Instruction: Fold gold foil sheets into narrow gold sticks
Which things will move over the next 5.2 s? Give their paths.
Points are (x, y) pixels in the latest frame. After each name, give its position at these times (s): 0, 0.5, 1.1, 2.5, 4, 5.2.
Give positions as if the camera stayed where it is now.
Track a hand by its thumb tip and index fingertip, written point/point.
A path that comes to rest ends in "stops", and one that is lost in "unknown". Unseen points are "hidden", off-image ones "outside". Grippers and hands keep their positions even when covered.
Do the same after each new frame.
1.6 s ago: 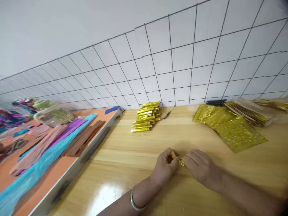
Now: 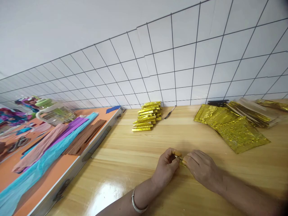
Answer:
left hand: (181, 159)/(180, 157) (183, 158)/(177, 157) (180, 156)/(178, 160) (177, 156)/(176, 158) (179, 157)/(176, 156) (180, 155)/(175, 153)
right hand: (188, 162)/(186, 165) (188, 159)/(188, 162) (188, 160)/(188, 163) (185, 165)/(183, 160) (190, 162)/(183, 158) (187, 162)/(182, 158)

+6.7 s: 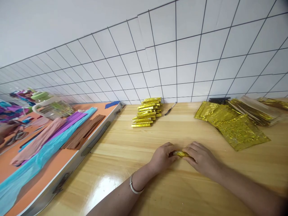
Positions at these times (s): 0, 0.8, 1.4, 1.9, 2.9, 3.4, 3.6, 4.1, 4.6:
folded gold foil stick: (180, 154) (181, 149) (180, 147) (182, 157) (173, 151) (186, 155) (192, 139) (189, 140) (188, 137)
left hand: (179, 157)/(182, 151) (173, 150)/(177, 145) (171, 147)/(173, 142) (181, 159)/(184, 157) (180, 154)/(180, 146) (196, 161)/(192, 144) (197, 148)/(192, 129) (192, 139)/(191, 130) (182, 136)/(182, 132)
right hand: (185, 157)/(183, 152) (189, 152)/(187, 149) (190, 150)/(189, 147) (188, 161)/(186, 152) (184, 163)/(176, 152) (188, 157)/(183, 152) (194, 146)/(191, 145) (192, 148)/(190, 144) (195, 142)/(193, 137)

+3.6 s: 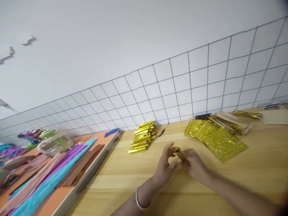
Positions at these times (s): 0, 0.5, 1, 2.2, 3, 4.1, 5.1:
folded gold foil stick: (180, 155) (177, 156) (178, 153) (178, 153) (179, 157) (173, 145) (178, 151)
left hand: (179, 161)/(174, 145) (177, 154)/(176, 146) (172, 153)/(173, 150) (175, 156)/(179, 151) (173, 160)/(177, 155) (168, 145)/(165, 141) (178, 155)/(177, 150)
right hand: (183, 161)/(181, 161) (183, 164)/(180, 160) (185, 157)/(182, 153) (185, 154)/(182, 149) (187, 159)/(185, 161) (189, 148)/(183, 144) (181, 162)/(177, 157)

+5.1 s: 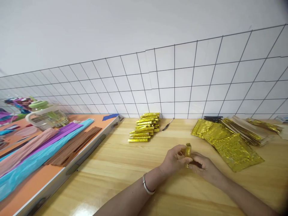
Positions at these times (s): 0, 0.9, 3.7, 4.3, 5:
folded gold foil stick: (188, 153) (161, 139) hidden hidden hidden
gold foil sheet with tan backing: (237, 152) (237, 152) (212, 154) (184, 148) (183, 150)
left hand: (191, 158)/(188, 151) (156, 132)/(162, 133) (189, 158)/(183, 133) (176, 139)/(173, 133) (175, 153)/(177, 142)
right hand: (190, 165)/(185, 158) (190, 164)/(186, 160) (220, 150)/(214, 143) (199, 155)/(195, 144) (195, 162)/(186, 157)

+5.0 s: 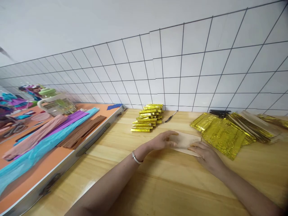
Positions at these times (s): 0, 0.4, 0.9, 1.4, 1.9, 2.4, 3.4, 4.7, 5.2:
gold foil sheet with tan backing: (184, 143) (179, 152) (180, 154) (179, 154) (179, 148) (180, 151) stops
left hand: (175, 145)/(178, 134) (168, 154)/(171, 156) (169, 150)/(169, 152) (169, 150)/(165, 148) (168, 144)/(166, 136) (168, 145)/(168, 144) (164, 142)/(161, 136) (174, 159)/(178, 158) (177, 171)/(177, 162)
right hand: (196, 155)/(187, 149) (190, 157)/(185, 157) (192, 154)/(192, 156) (191, 154)/(192, 155) (193, 149)/(194, 138) (192, 152)/(194, 157) (195, 152)/(194, 153) (194, 149)/(197, 152) (175, 173)/(175, 151)

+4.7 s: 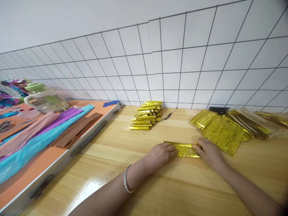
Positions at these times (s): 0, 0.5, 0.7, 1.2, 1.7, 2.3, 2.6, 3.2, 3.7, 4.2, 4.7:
left hand: (175, 157)/(179, 156) (178, 168)/(179, 159) (178, 169)/(178, 159) (175, 153)/(179, 145) (177, 164)/(179, 146) (174, 163)/(178, 147) (174, 165)/(175, 145) (188, 165)/(184, 143) (180, 166)/(179, 142) (187, 160)/(185, 142) (184, 158)/(183, 141)
right hand: (195, 146)/(197, 149) (177, 170)/(176, 149) (177, 171)/(177, 149) (181, 167)/(181, 147) (193, 169)/(192, 148) (162, 159)/(164, 141) (180, 160)/(180, 143) (189, 151)/(189, 137) (185, 154)/(185, 138) (192, 156)/(192, 139) (184, 160)/(183, 142)

